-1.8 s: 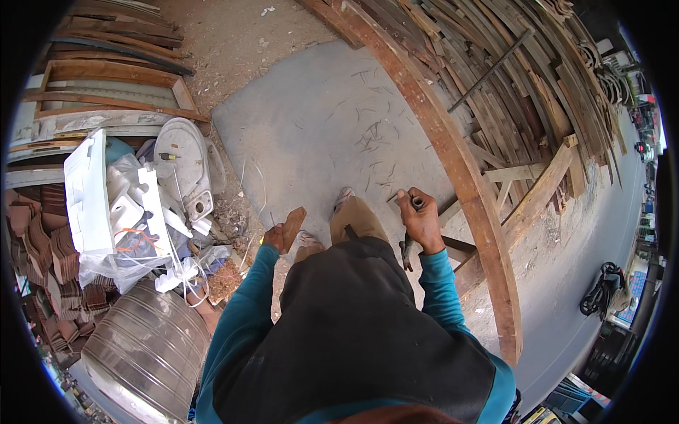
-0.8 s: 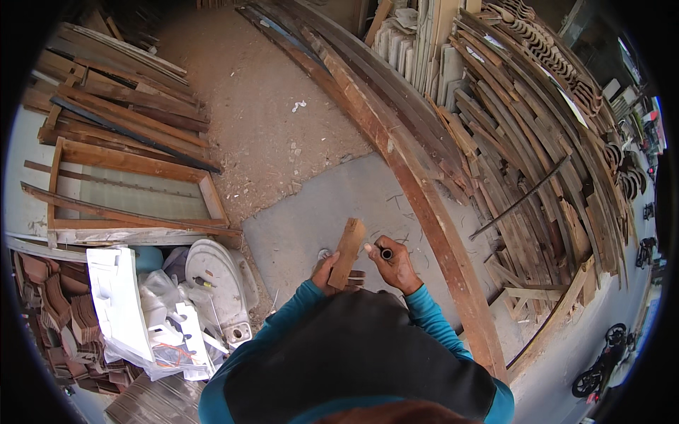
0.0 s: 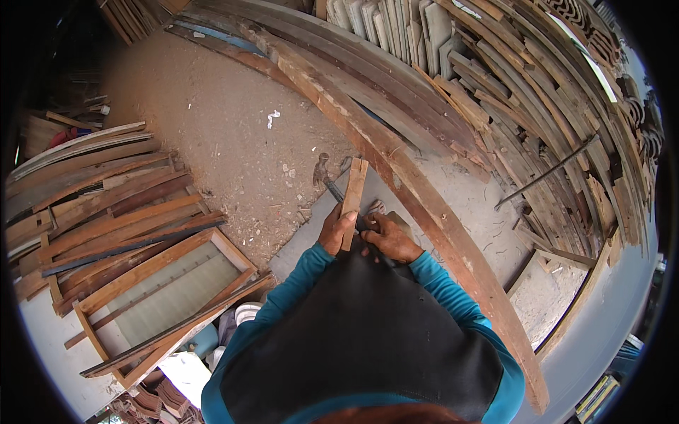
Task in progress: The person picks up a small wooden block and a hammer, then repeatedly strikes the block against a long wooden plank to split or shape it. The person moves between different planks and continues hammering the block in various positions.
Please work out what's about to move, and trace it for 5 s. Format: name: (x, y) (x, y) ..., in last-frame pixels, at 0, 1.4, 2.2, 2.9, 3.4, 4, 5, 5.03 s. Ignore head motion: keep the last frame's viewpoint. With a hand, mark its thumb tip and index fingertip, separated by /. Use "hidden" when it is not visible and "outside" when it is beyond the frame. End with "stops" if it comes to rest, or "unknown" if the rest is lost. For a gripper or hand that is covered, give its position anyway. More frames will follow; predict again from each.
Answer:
claw hammer: (339, 197) outside outside hidden hidden hidden hidden hidden
small wooden block: (353, 201) (368, 58) outside hidden hidden hidden hidden hidden
long reddish-brown wooden plank: (398, 170) (398, 170) (398, 170) (398, 170) (398, 170) (398, 170) (314, 106) (315, 108)
left hand: (351, 210)/(357, 207) (369, 60)/(365, 64) outside (305, 131)/(296, 134) (250, 181)/(249, 194) (219, 104)/(220, 109) (236, 40)/(237, 44) (243, 39)/(242, 43)
right hand: (362, 229)/(363, 219) outside (417, 176)/(422, 190) (395, 192)/(401, 198) (367, 82)/(378, 86) (303, 80)/(312, 86) (305, 53)/(310, 58) (305, 53)/(311, 58)

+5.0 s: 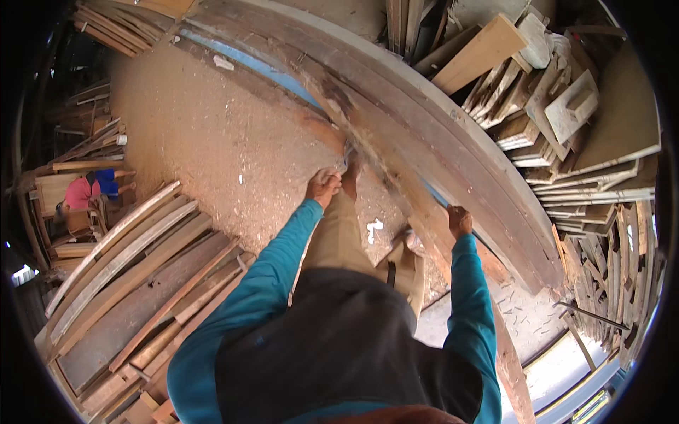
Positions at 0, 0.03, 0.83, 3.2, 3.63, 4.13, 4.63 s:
long reddish-brown wooden plank: (426, 217) (427, 219) (406, 215) (508, 358) stops
left hand: (337, 176)/(334, 171) (346, 168)/(341, 163) (362, 144)/(365, 156) (333, 259)/(326, 250) (348, 247)/(345, 240) (359, 314)/(355, 308) (519, 310)/(520, 291)
right hand: (448, 206)/(451, 207) (448, 202)/(451, 204) (426, 192)/(424, 204) (431, 324)/(427, 326) (383, 344)/(384, 343) (441, 362)/(438, 359) (452, 372)/(448, 369)

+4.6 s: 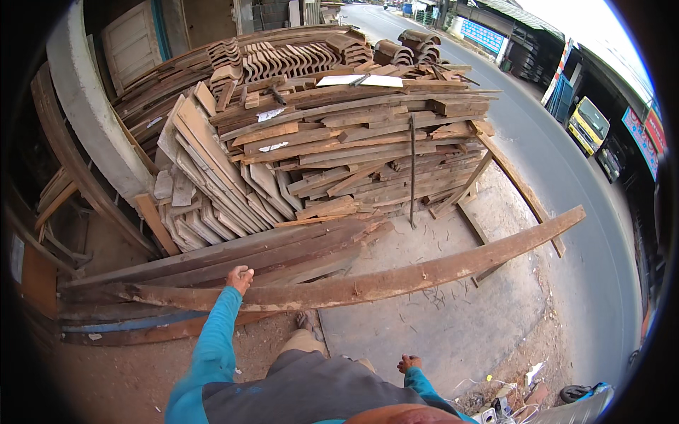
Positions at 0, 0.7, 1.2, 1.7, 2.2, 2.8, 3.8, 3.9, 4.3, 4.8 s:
claw hammer: (280, 98) (280, 98) (280, 98) (280, 98) (272, 89) (370, 199) (451, 336) (465, 331) (494, 268) (471, 258)
small wooden block: (253, 99) (253, 106) (253, 100) (264, 92) (263, 97) (352, 205) (413, 241) (383, 230) (356, 263) (383, 328)
left hand: (251, 271)/(246, 268) (259, 108)/(243, 104) (256, 106)/(242, 101) (264, 94)/(267, 95) (282, 92)/(282, 95) (350, 234)/(351, 225) (418, 264)/(410, 265) (395, 252)/(384, 251) (366, 279)/(343, 282) (397, 336)/(376, 349)
right hand: (402, 354)/(403, 358) (360, 353)/(361, 358) (350, 338)/(350, 344) (379, 349)/(377, 356) (369, 362)/(370, 369) (379, 302)/(395, 292) (444, 333)/(451, 333) (456, 322)/(461, 323) (491, 255)/(486, 255) (465, 257)/(464, 252)

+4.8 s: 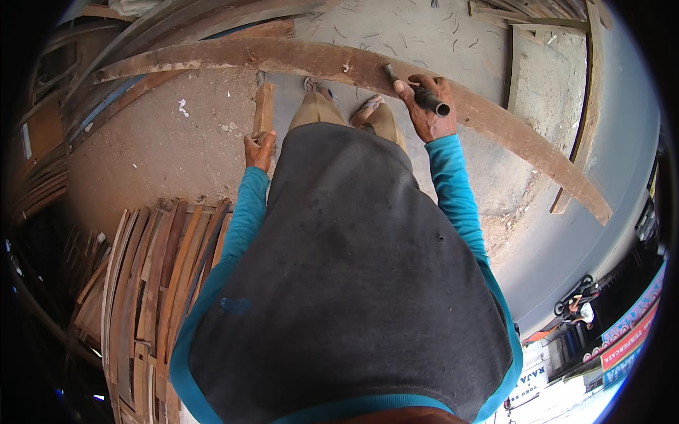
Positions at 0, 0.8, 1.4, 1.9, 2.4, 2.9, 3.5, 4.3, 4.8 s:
claw hammer: (417, 94) (397, 107) (388, 71) (389, 58) (353, 49) (375, 47) (369, 49) (394, 54) (394, 54)
small wooden block: (263, 112) (276, 128) (288, 174) (347, 178) (357, 184) (360, 181) (362, 183) (355, 179) (358, 176)
left hand: (274, 130)/(257, 132) (285, 141)/(275, 146) (301, 177)/(302, 185) (360, 184)/(359, 191) (369, 187)/(374, 192) (371, 185)/(375, 191) (373, 186)/(377, 192) (365, 183)/(370, 189) (370, 181)/(374, 189)
right hand: (397, 87)/(415, 76) (385, 107)/(397, 92) (400, 88)/(406, 74) (406, 67)/(405, 56) (373, 56)/(380, 42) (389, 53)/(402, 42) (379, 60)/(403, 60) (399, 65)/(418, 61) (400, 68)/(420, 63)

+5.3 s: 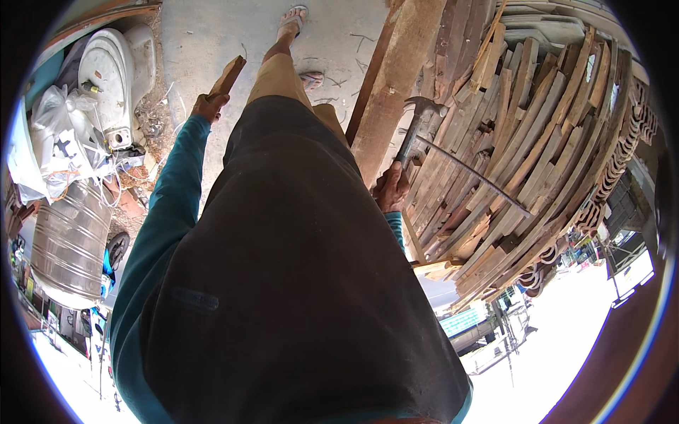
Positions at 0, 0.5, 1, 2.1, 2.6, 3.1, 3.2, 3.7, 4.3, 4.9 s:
claw hammer: (407, 143) (417, 146) (416, 149) (402, 151) (396, 157) (372, 145) (387, 138) (403, 127) (424, 124) (407, 142)
small wooden block: (227, 78) (229, 78) (230, 77) (220, 76) (230, 67) (225, 63) (223, 67) (226, 89) (235, 80) (244, 78)
left hand: (227, 97)/(216, 103) (228, 100)/(216, 103) (228, 96)/(216, 100) (216, 93)/(201, 93) (224, 85)/(208, 82) (220, 81)/(206, 79) (218, 86)/(204, 86) (223, 106)/(209, 107) (232, 100)/(216, 100) (240, 96)/(222, 96)
right hand: (399, 157)/(389, 171) (408, 162)/(391, 174) (408, 159)/(392, 173) (403, 153)/(386, 157) (395, 156)/(376, 159) (379, 156)/(387, 155) (392, 148)/(401, 151) (400, 143)/(410, 150) (416, 136)/(421, 146) (417, 152)/(409, 130)

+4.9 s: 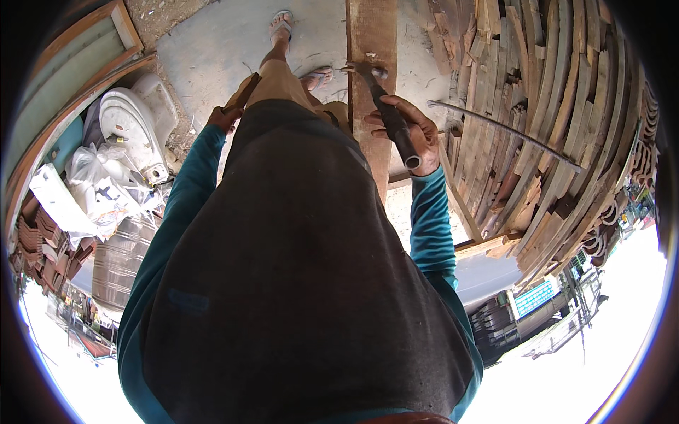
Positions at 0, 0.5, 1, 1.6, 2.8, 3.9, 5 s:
claw hammer: (387, 111) (408, 58) (394, 20) (446, 108) (485, 83) outside outside
small wooden block: (243, 93) (234, 101) (223, 106) (232, 67) (279, 12) outside outside
left hand: (242, 110)/(229, 113) (235, 117)/(225, 123) (225, 123)/(218, 129) (230, 88)/(220, 92) (273, 38)/(250, 21) (346, 1)/outside outside
right hand: (399, 119)/(389, 98) (409, 42)/(412, 40) outside (460, 86)/(459, 102) (532, 84)/(508, 84) outside unknown

